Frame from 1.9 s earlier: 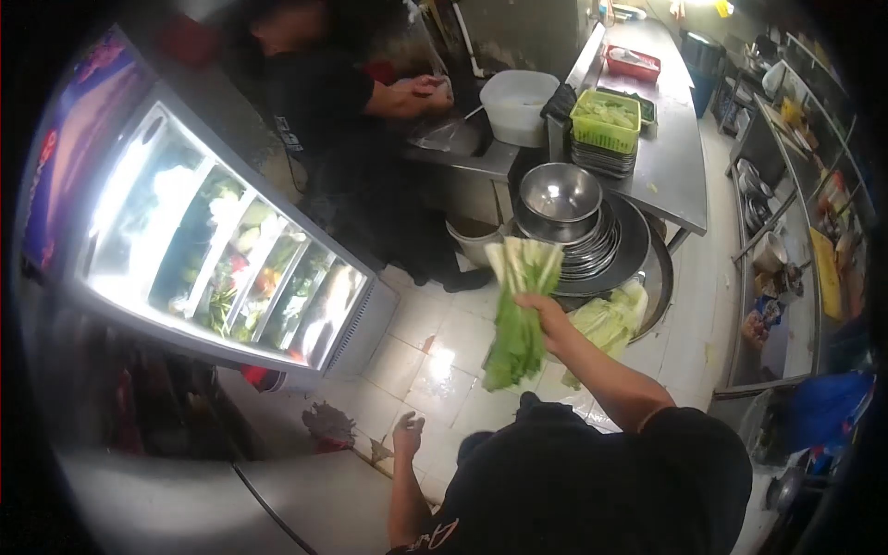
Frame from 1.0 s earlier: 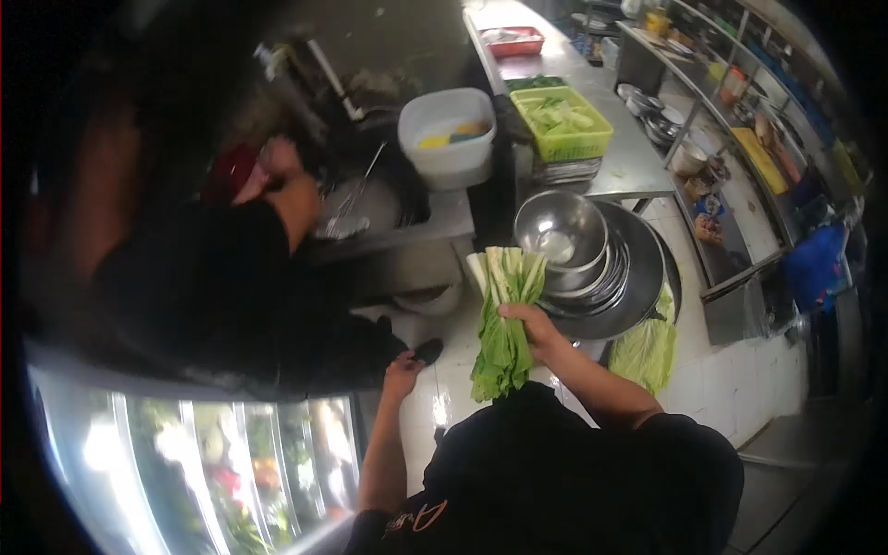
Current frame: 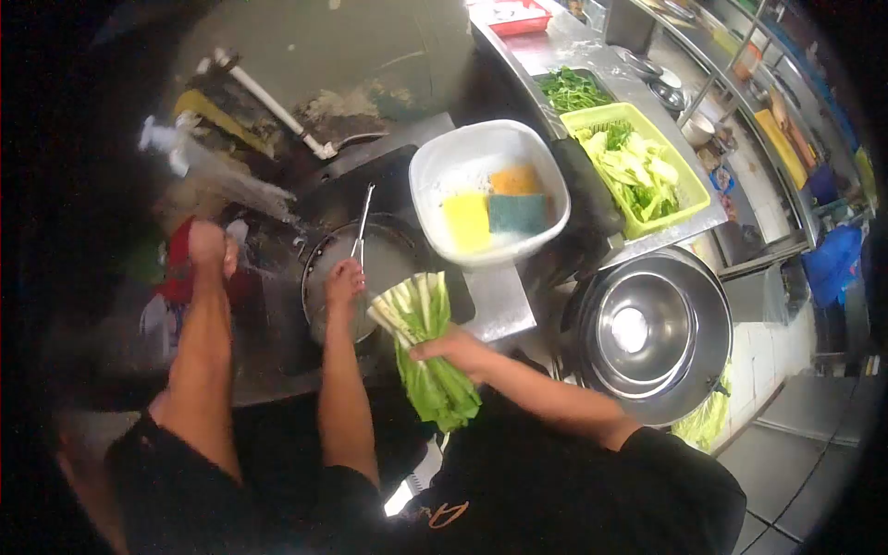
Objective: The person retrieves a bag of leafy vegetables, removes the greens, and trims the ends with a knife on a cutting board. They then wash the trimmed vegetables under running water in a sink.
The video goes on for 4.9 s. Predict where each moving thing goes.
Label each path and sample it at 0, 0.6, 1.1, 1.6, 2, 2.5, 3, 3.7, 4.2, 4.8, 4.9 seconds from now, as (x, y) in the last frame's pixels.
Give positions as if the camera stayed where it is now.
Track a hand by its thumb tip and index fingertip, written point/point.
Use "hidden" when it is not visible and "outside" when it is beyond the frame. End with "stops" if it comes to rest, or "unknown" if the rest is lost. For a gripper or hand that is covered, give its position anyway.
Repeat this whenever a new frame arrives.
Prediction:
bunch of leafy greens with white stems: (427, 347) (342, 257) (345, 255) (345, 248) (340, 248) (343, 244) (336, 241) (333, 253) (333, 245) (338, 242) (339, 240)
left hand: (352, 262)/(355, 260) (324, 216)/(325, 213) (319, 213)/(317, 217) (318, 219)/(316, 222) (324, 220)/(325, 219) (317, 215)/(319, 217) (323, 216)/(326, 211) (324, 221)/(327, 223) (326, 220)/(333, 211) stops
right hand: (415, 349)/(409, 342) (329, 235)/(328, 242) (335, 229)/(325, 239) (338, 230)/(332, 235) (341, 233)/(335, 237) (345, 236)/(343, 235) (336, 225)/(337, 224) (336, 252)/(343, 238) (328, 226)/(332, 222) (338, 218)/(341, 213) (340, 215)/(344, 212)

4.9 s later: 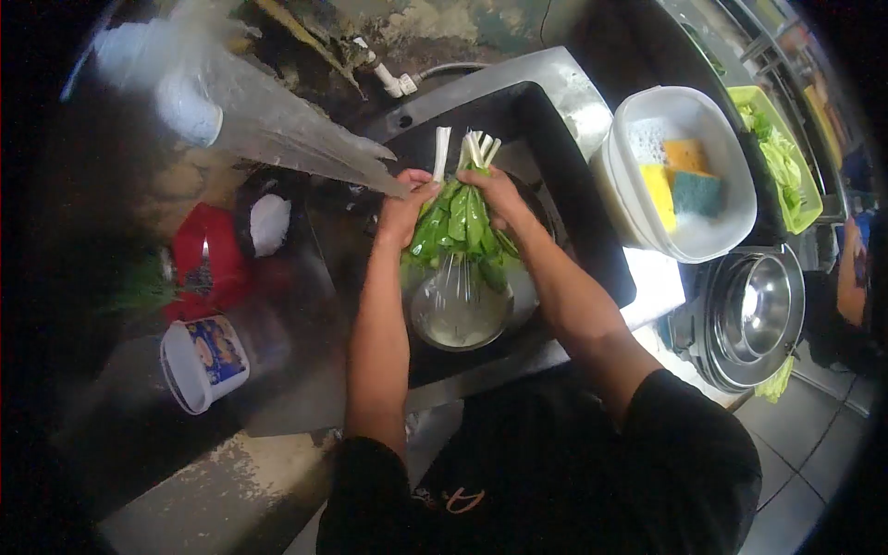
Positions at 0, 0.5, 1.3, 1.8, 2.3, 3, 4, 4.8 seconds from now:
bunch of leafy greens with white stems: (458, 211) (461, 210) (435, 222) (453, 211) (432, 223) (449, 221) (430, 229) (451, 222)
left hand: (435, 187)/(430, 176) (439, 176)/(434, 170) (408, 173)/(413, 173) (435, 177)/(433, 173) (408, 174)/(403, 170) (442, 181)/(438, 172) (418, 181)/(412, 176) (425, 168)/(422, 166)
right hand: (461, 177)/(458, 171) (467, 181)/(463, 170) (431, 193)/(425, 181) (459, 177)/(453, 167) (420, 196)/(415, 192) (446, 197)/(438, 192) (410, 204)/(405, 195) (441, 193)/(440, 183)

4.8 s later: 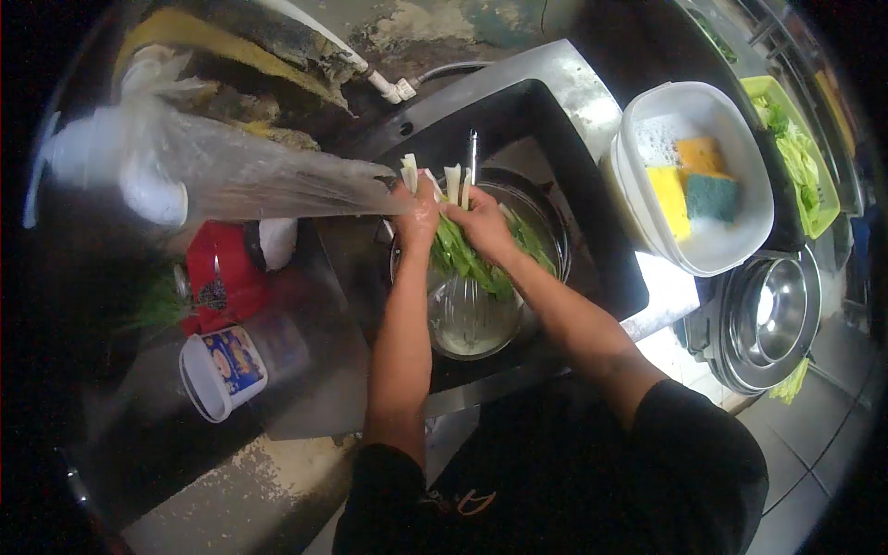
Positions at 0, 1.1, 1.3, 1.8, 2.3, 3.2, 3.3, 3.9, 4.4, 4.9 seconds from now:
bunch of leafy greens with white stems: (457, 233) (438, 249) (443, 246) (447, 248) (455, 252) (436, 264) (430, 264) (429, 257) (421, 248) (450, 226)
left hand: (426, 179)/(424, 176) (419, 193)/(406, 185) (425, 193)/(417, 192) (411, 180)/(410, 178) (424, 185)/(426, 181) (416, 205)/(413, 202) (417, 209)/(414, 208) (420, 193)/(413, 185) (411, 185)/(398, 179) (439, 166)/(431, 173)
right hand: (444, 204)/(443, 193) (437, 219)/(426, 219) (439, 225)/(436, 223) (457, 242)/(455, 245) (469, 249)/(463, 251) (450, 220)/(436, 230) (437, 215)/(425, 228) (424, 218)/(417, 214) (430, 213)/(425, 204) (447, 204)/(443, 195)

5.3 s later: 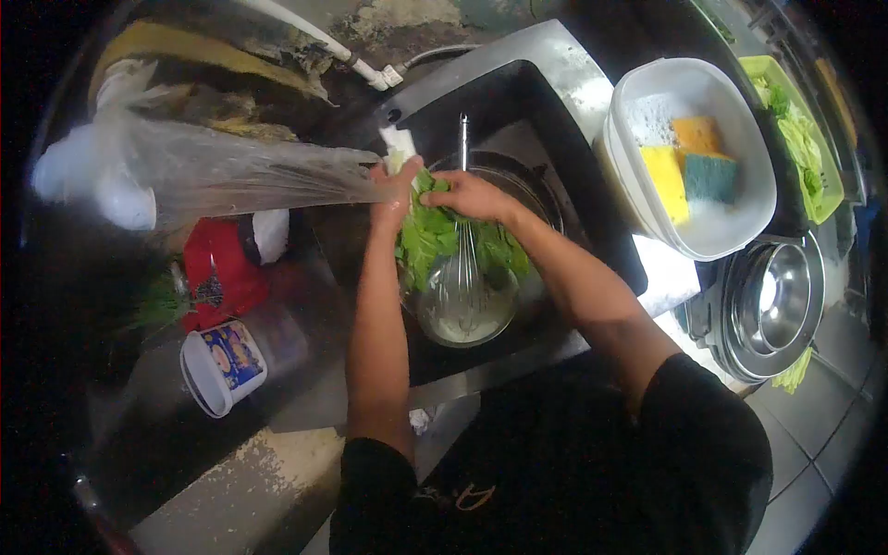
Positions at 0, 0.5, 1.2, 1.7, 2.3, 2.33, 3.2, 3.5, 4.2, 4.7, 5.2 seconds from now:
bunch of leafy greens with white stems: (427, 215) (445, 211) (434, 206) (421, 199) (426, 223) (429, 225) (422, 223) (430, 218) (427, 222) stops
left hand: (417, 155)/(404, 160) (421, 158)/(420, 173) (412, 177)/(408, 168) (421, 165)/(397, 156) (429, 176)/(422, 172) (433, 178)/(427, 172) (403, 179)/(397, 168) (425, 183)/(419, 175) (407, 181)/(401, 176) (404, 194)/(403, 191) (402, 186)/(395, 177)
right hand: (426, 199)/(421, 187) (437, 183)/(433, 178) (432, 186)/(425, 167) (467, 189)/(469, 166) (483, 197)/(479, 193) (478, 194)/(473, 188) (423, 206)/(422, 197) (436, 181)/(437, 183) (422, 185)/(432, 190) (418, 210)/(423, 195) (429, 199)/(433, 188)

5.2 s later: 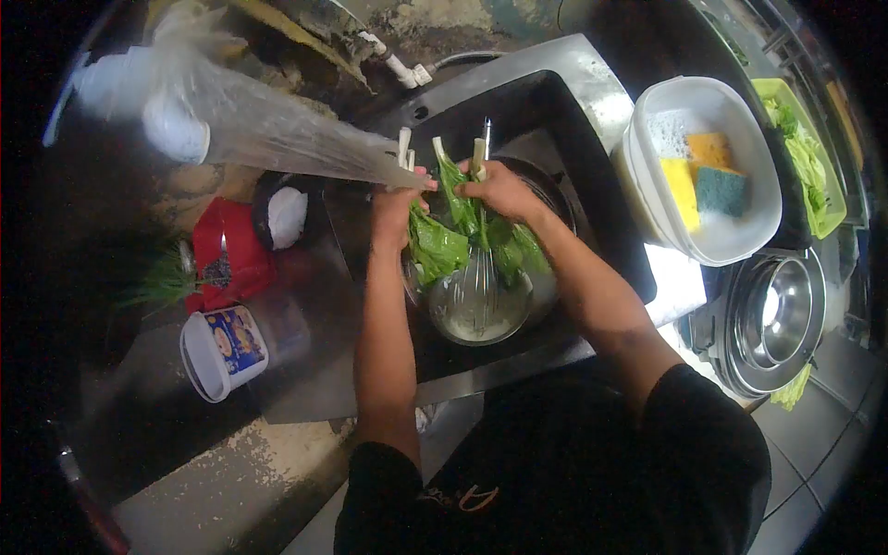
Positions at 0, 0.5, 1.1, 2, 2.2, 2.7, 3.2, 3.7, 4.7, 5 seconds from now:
bunch of leafy greens with white stems: (444, 219) (442, 218) (436, 217) (437, 207) (425, 213) (400, 243) (439, 225) (461, 205) (445, 212) (445, 209)
left hand: (428, 180)/(421, 170) (424, 176)/(420, 164) (435, 176)/(427, 169) (410, 169)/(399, 158) (394, 177)/(382, 162) (386, 202)/(380, 193) (425, 181)/(415, 167) (465, 169)/(446, 157) (428, 180)/(418, 167) (434, 184)/(421, 170)
right hand: (454, 194)/(458, 184) (444, 194)/(446, 192) (441, 208)/(440, 202) (446, 193)/(448, 193) (435, 193)/(437, 193) (402, 174)/(396, 172) (438, 188)/(430, 184) (470, 195)/(460, 185) (436, 183)/(436, 181) (492, 187)/(495, 181)

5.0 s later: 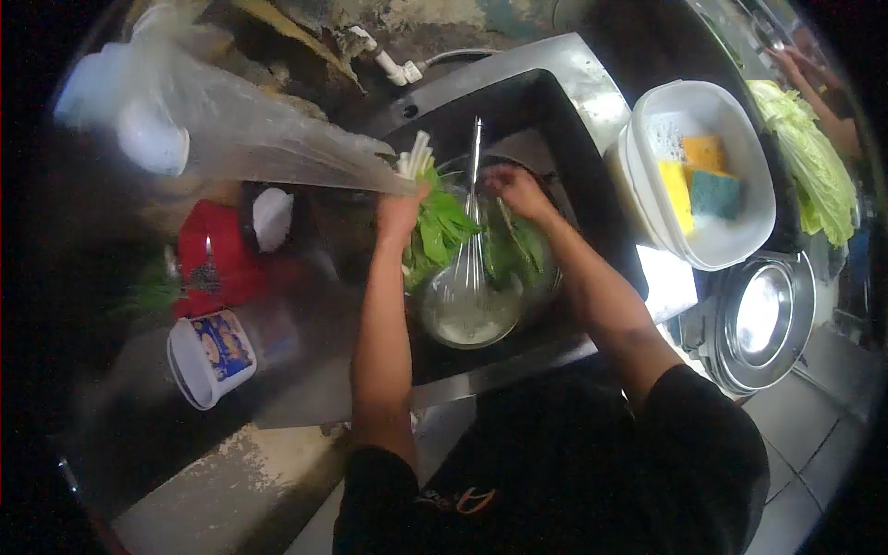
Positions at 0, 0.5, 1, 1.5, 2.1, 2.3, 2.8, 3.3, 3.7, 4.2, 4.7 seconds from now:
bunch of leafy greens with white stems: (434, 211) (447, 210) (441, 209) (441, 210) (448, 219) (449, 222) (414, 240) (418, 247) (427, 246) (458, 218) (452, 207)
left hand: (424, 185)/(410, 170) (441, 178)/(426, 169) (432, 176)/(417, 157) (436, 177)/(419, 160) (434, 184)/(424, 169) (439, 194)/(431, 179) (395, 203)/(386, 189) (400, 215)/(390, 202) (415, 215)/(406, 202) (443, 171)/(432, 155) (443, 164)/(432, 153)
right hand: (483, 188)/(485, 181) (494, 195)/(485, 181) (443, 188)/(438, 176) (449, 183)/(440, 181) (447, 189)/(445, 194) (442, 183)/(440, 182) (407, 189)/(401, 196) (408, 184)/(404, 184) (415, 172)/(413, 178) (453, 141)/(429, 148) (489, 159)/(464, 152)

